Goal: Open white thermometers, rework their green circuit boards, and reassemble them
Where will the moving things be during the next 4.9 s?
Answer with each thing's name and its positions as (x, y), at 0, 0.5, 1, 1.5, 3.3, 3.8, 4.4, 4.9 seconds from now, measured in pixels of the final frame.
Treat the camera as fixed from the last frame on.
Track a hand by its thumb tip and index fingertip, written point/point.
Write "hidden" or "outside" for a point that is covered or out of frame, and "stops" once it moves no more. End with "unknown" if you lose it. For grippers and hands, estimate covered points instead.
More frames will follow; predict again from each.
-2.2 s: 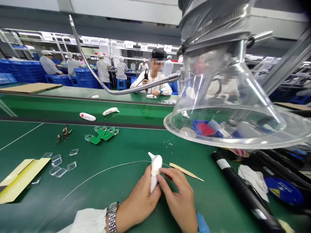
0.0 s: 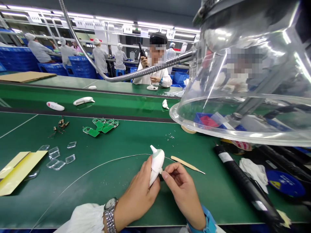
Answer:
white ear thermometer: (156, 164) (157, 164) (154, 162) (158, 162) (151, 164) (164, 168) (161, 165) (161, 164)
small piece of masking tape: (161, 172) (160, 172) (163, 176) (170, 177) outside hidden hidden hidden
left hand: (157, 177)/(154, 155) (155, 177)/(152, 155) (156, 168)/(152, 154) (157, 167)/(156, 156) (161, 170)/(149, 158) (176, 173)/(166, 159) (173, 170)/(165, 159) (172, 172)/(166, 160)
right hand: (163, 170)/(166, 173) (160, 172)/(160, 176) (165, 178)/(162, 175) (171, 177)/(168, 175) outside unknown

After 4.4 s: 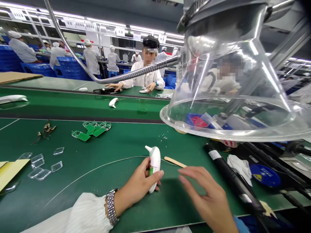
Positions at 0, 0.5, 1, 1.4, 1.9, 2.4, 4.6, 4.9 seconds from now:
white ear thermometer: (155, 166) (154, 165) (152, 163) (153, 164) (150, 160) (151, 162) (151, 161) (154, 165)
white wiping cloth: (240, 168) (240, 168) (240, 168) (240, 168) (240, 168) (240, 168) hidden (166, 176)
left hand: (165, 170)/(158, 159) (164, 172)/(159, 161) (162, 166)/(156, 157) (162, 167)/(156, 156) (155, 158)/(155, 157) (158, 166)/(155, 158) (161, 173)/(156, 161) (163, 180)/(161, 165)
right hand: (185, 178)/(181, 174) (162, 162)/(160, 164) (172, 166)/(171, 172) (190, 180)/(194, 185) (167, 175)/(165, 175) (180, 178)/(179, 179) unknown

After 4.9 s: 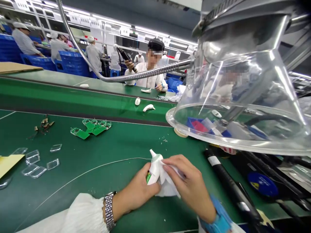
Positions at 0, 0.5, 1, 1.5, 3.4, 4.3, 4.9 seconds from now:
white wiping cloth: (168, 181) (161, 189) (161, 188) (197, 186) (217, 182) stops
red square pad: (199, 126) (199, 126) (199, 126) (199, 126) (200, 126) (173, 188) (168, 164)
left hand: (163, 184)/(162, 169) (162, 186)/(162, 173) (161, 188)/(162, 175) (162, 185)/(161, 168) (162, 180)/(154, 161) (160, 185)/(158, 163) (157, 188)/(161, 169)
right hand: (167, 170)/(161, 166) (163, 171)/(157, 171) (164, 173)/(158, 172) (198, 163)/(196, 157) (204, 116)/(202, 117) (168, 193)/(169, 172) (165, 173)/(157, 165)

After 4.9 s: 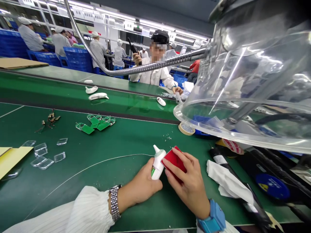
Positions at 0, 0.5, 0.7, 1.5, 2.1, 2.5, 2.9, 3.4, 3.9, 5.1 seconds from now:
red square pad: (174, 162) (173, 164) (173, 164) (173, 167) (174, 166) (174, 169) (176, 166) (175, 165) (195, 186) (218, 126)
left hand: (161, 185)/(165, 166) (161, 185)/(165, 168) (160, 186)/(164, 168) (160, 185)/(165, 168) (159, 185)/(165, 166) (159, 186)/(165, 165) (159, 186)/(164, 163) (159, 186)/(165, 164) (162, 185)/(162, 162) (167, 166)/(163, 163)
right hand: (169, 170)/(162, 162) (169, 171)/(161, 164) (169, 170)/(162, 163) (170, 173)/(161, 166) (171, 173)/(163, 167) (171, 175)/(163, 168) (172, 173)/(164, 166) (172, 173)/(164, 166) (193, 177)/(193, 157) (213, 124)/(216, 118)

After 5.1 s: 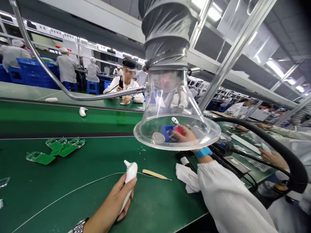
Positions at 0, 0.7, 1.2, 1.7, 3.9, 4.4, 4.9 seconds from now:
white ear thermometer: (129, 181) (127, 182) (125, 182) (124, 183) (121, 176) stops
white wiping cloth: (188, 177) (188, 177) (185, 177) (161, 159) stops
red square pad: (179, 132) (171, 134) stops
black electric screwdriver: (187, 164) (187, 164) (187, 164) (187, 164) hidden (160, 198) (162, 202)
left hand: (137, 178)/(136, 177) (134, 175)/(134, 173) (133, 174)/(133, 171) (129, 171)/(133, 172) (129, 171)/(127, 168) stops
right hand: (173, 131)/(175, 126) (211, 188)/(208, 182) (187, 167)/(187, 157) (180, 152)/(177, 148) unknown

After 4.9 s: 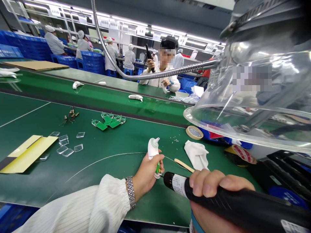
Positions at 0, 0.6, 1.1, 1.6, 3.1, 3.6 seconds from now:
white ear thermometer: (155, 157) (161, 163) (164, 167) (169, 133) (166, 161) (135, 148)
white thermometer front cover: hidden hidden hidden hidden (170, 162) (162, 138)
black electric screwdriver: (236, 203) hidden hidden hidden (256, 198) (256, 198)
left hand: (163, 156)/(160, 152) (171, 162)/(169, 157) (180, 172)/(174, 162) (179, 141)/(174, 136) (175, 177)/(173, 167) (147, 148)/(144, 138)

